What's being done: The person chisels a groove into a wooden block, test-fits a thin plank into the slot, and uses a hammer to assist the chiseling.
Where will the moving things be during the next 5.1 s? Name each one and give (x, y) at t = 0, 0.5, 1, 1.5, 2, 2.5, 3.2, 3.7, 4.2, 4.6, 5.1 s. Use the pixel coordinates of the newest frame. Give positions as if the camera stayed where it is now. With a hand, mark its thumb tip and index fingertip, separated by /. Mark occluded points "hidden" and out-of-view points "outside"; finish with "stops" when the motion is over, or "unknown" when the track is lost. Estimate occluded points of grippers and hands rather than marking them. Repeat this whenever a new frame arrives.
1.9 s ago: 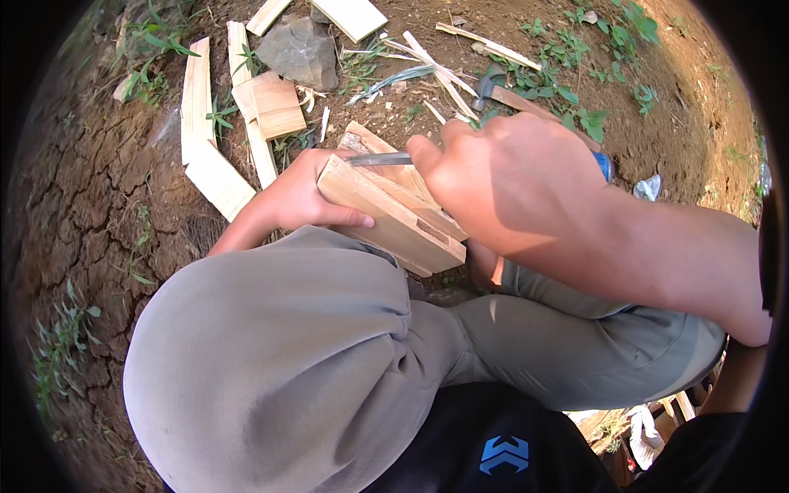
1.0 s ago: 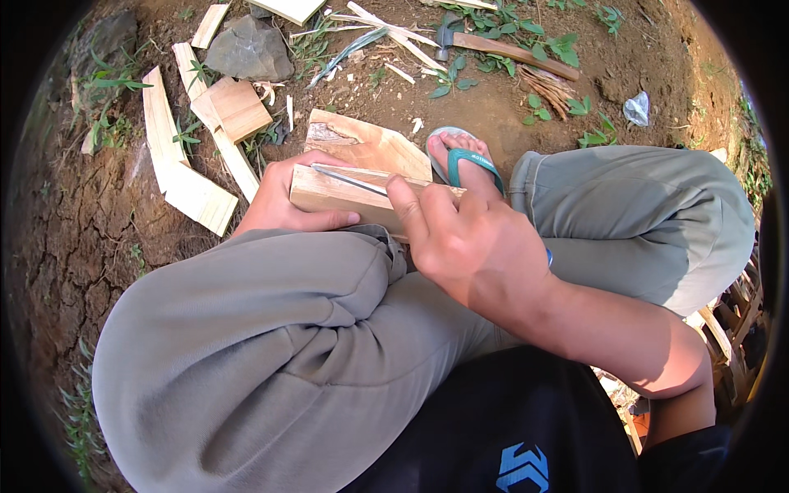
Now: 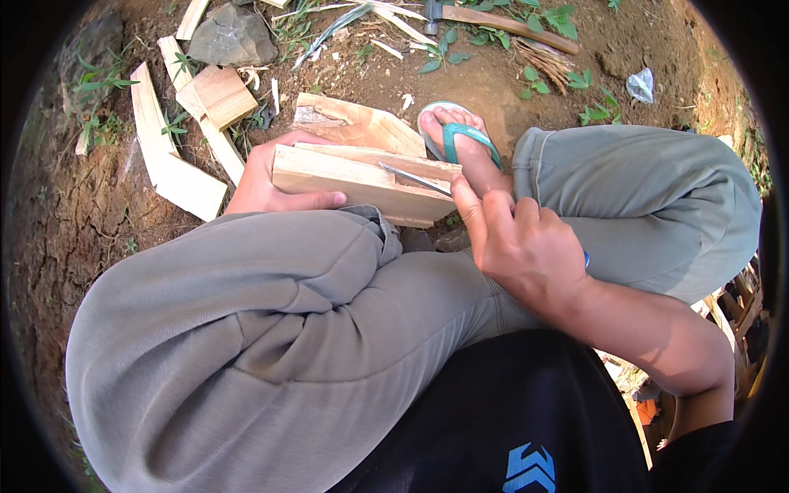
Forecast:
blue-handled chisel: (483, 210) (511, 217) (541, 227) (488, 103) (442, 95) (498, 179) (554, 196) (475, 130) (455, 130) (452, 133) (478, 132)
right hand: (491, 212)/(466, 183) (520, 222)/(495, 190) (547, 234)/(539, 215) (476, 128)/(475, 108) (415, 139)/(421, 125) (478, 172)/(485, 177) (540, 194)/(547, 198) (478, 179)/(452, 142) (438, 161)/(436, 151) (432, 163)/(432, 150) (464, 152)/(466, 142)

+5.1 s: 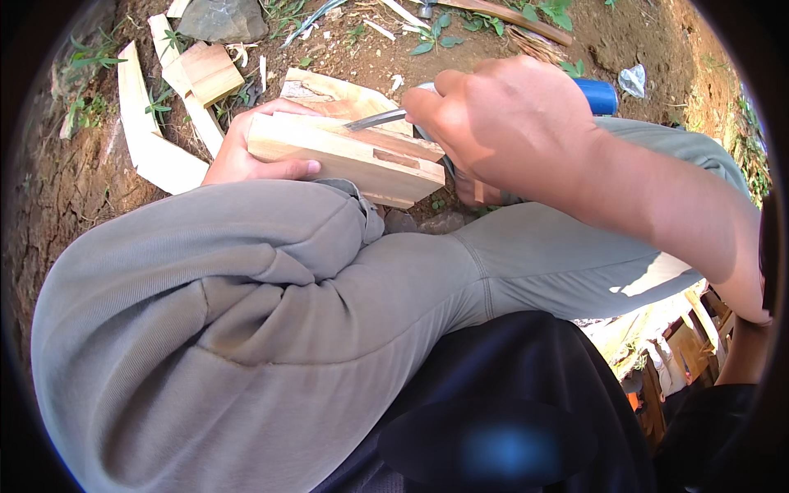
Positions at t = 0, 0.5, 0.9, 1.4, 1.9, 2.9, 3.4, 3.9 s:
blue-handled chisel: (471, 106) (513, 170) (541, 168) (434, 104) (455, 143) (429, 119) (477, 163) (526, 183)
L-shaped slotted wooden block: (348, 144) (355, 143) (354, 144) (329, 141) (330, 150) (329, 142) (344, 149) (350, 152)
thin wooden plank: (362, 132) (365, 134) (367, 132) (338, 127) (343, 129) (332, 125) (356, 132) (362, 134)
right hand: (456, 125)/(459, 116) (505, 162)/(506, 160) (524, 172)/(524, 167) (412, 126)/(412, 120) (437, 132)/(435, 128) (402, 137)/(398, 119) (470, 160)/(443, 120) (516, 184)/(505, 163)

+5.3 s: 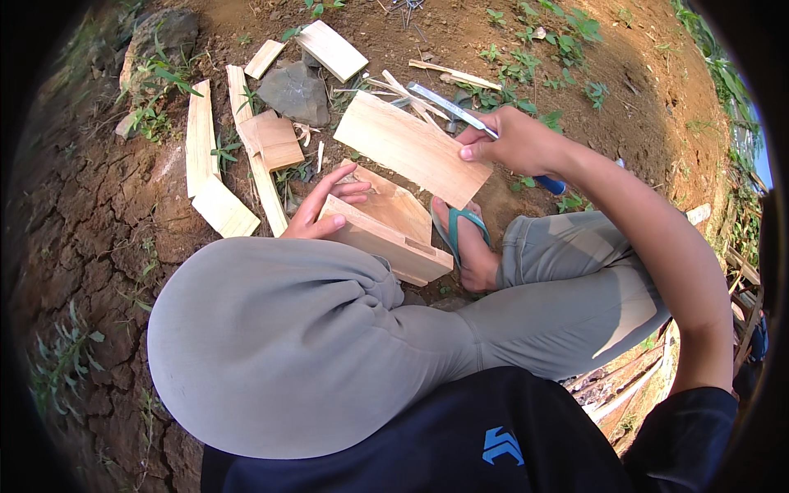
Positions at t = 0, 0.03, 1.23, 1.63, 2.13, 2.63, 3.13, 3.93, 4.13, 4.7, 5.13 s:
blue-handled chisel: (491, 133) (489, 132) (429, 78) (424, 82) (443, 161) (439, 209) (427, 207) (424, 76) (427, 114) (333, 168) (340, 156)
L-shaped slotted wooden block: (387, 230) (387, 230) (390, 199) (390, 199) (390, 199) (397, 212) (391, 223) (376, 219) (376, 219) (374, 233) (373, 223)
thin wooden plank: (412, 148) (411, 148) (345, 93) (338, 94) (387, 182) (386, 223) (381, 225) (330, 136) (260, 137) (219, 197) (234, 204)
left hand: (344, 218)/(353, 164) (339, 212)/(351, 162) (350, 94)/(321, 82) (363, 104)/(325, 80) (302, 157)/(330, 148) (340, 240)/(338, 197) (348, 253)/(342, 204) (275, 149)/(274, 152) (228, 172)/(223, 175) (253, 213)/(228, 196) (261, 218)/(244, 200)
right hand: (464, 155)/(466, 145) (462, 156)/(464, 145) (391, 106)/(397, 94) (391, 105)/(392, 101) (430, 198)/(435, 181) (430, 240)/(428, 228) (426, 241)/(422, 228) (391, 104)/(393, 100) (405, 135)/(401, 132) (363, 197)/(323, 188) (359, 192)/(346, 177)

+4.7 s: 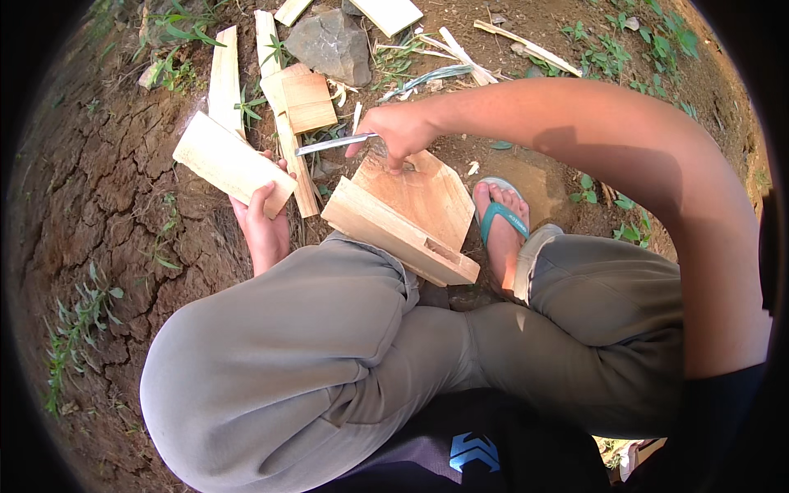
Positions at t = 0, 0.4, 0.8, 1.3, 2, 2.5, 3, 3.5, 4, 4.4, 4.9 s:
blue-handled chisel: (367, 137) (377, 124) (438, 74) (497, 25) (507, 27) (531, 72) (540, 139) (530, 185) (535, 184) (538, 136) (421, 56)
L-shaped slotted wooden block: (404, 216) (405, 205) (427, 148) (440, 72) (443, 68) (449, 87) (446, 119) (442, 140) (436, 139) (440, 116) (449, 108)
thin wooden plank: (234, 164) (252, 169) (289, 134) (357, 61) (386, 68) (399, 87) (400, 132) (408, 155) (415, 154) (410, 123) (403, 108)
left hand: (270, 184)/(246, 160) (280, 188)/(265, 163) (317, 160)/(309, 128) (375, 96)/(353, 68) (414, 107)/(387, 65) (443, 136)/(406, 74) (429, 135)/(407, 86) (425, 141)/(395, 119) (413, 137)/(400, 115) (425, 129)/(396, 99) (428, 122)/(395, 93)
right hand: (398, 175)/(353, 156) (393, 170)/(382, 147) (451, 126)/(435, 87) (485, 60)/(492, 38) (489, 59)/(495, 36) (502, 93)/(497, 60) (505, 139)/(504, 112) (506, 186)/(510, 163) (516, 178)/(518, 158) (503, 141)/(513, 117) (428, 119)/(373, 71)

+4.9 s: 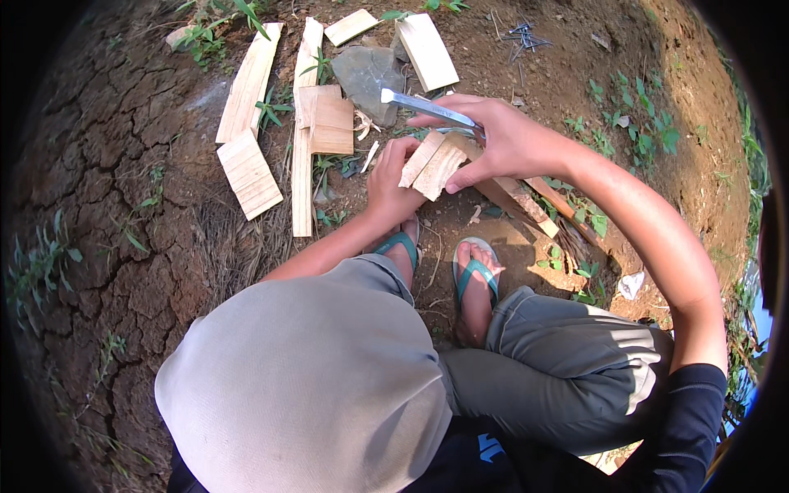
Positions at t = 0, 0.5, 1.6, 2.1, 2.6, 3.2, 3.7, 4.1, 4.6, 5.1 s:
blue-handled chisel: (469, 123) (515, 67) (519, 134) (525, 214) (522, 192) (524, 181) (522, 180) (513, 186) (520, 183) (533, 168)
L-shaped slotted wooden block: (473, 173) (477, 161) (451, 98) (470, 233) (470, 205) (478, 194) (473, 192) (459, 192) (471, 195) (473, 198)
thin wooden plank: (420, 159) (420, 105) hidden (454, 169) (460, 153) (464, 134) (460, 136) (453, 138) (462, 139) (465, 140)
left hand: (438, 177)/(419, 144) (436, 145)/(418, 113) (339, 80)/(342, 79) (419, 189)/(403, 152) (419, 167)/(424, 136) (431, 148)/(419, 124) (423, 152)/(410, 128) (415, 154)/(406, 129) (425, 145)/(432, 131) (432, 171)/(441, 155)
right hand: (457, 177)/(423, 121) (480, 109)/(468, 70) (493, 91)/(494, 106) (499, 204)/(495, 197) (495, 193)/(505, 173) (504, 161)/(506, 181) (503, 160)/(506, 187) (496, 166)/(499, 189) (495, 164)/(504, 180) (504, 160)/(513, 167)

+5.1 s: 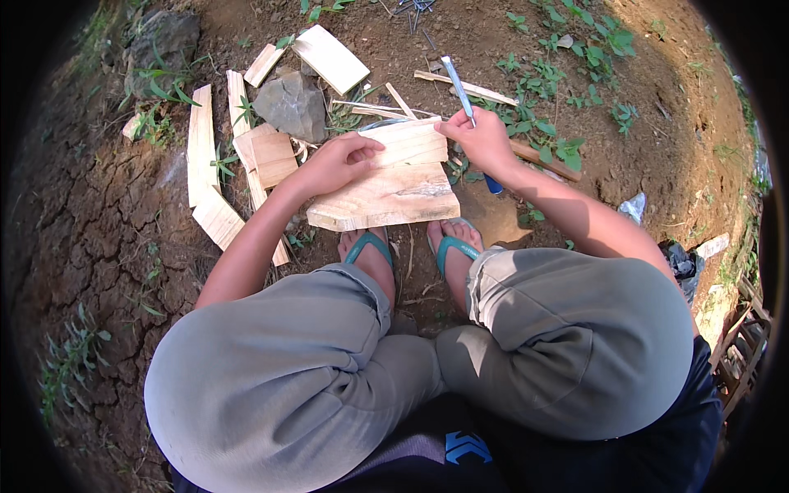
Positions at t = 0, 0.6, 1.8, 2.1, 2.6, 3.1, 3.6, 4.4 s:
blue-handled chisel: (473, 124) (413, 116) (425, 83) (372, 109) (375, 102) (374, 101) (367, 100) (356, 108)
L-shaped slotted wooden block: (387, 181) (382, 179) (404, 135) (414, 123) (414, 123) (414, 123) (414, 123) (391, 177)
thin wooden plank: (397, 124) (388, 124) hidden hidden (414, 115) (414, 115) (414, 115) (406, 120)
left hand: (375, 166)/(381, 148) (385, 170)/(373, 159) (370, 166)/(361, 153) (378, 142)/(372, 116) (377, 122)/(379, 114) (383, 119)/(384, 111) (381, 121)/(381, 108) (364, 123)/(363, 101)
right hand: (439, 128)/(455, 132) (450, 152)/(437, 129) (428, 100)/(427, 71) (388, 105)/(381, 83) outside (427, 124)/(432, 103) (431, 123)/(434, 97) (457, 180)/(433, 130)

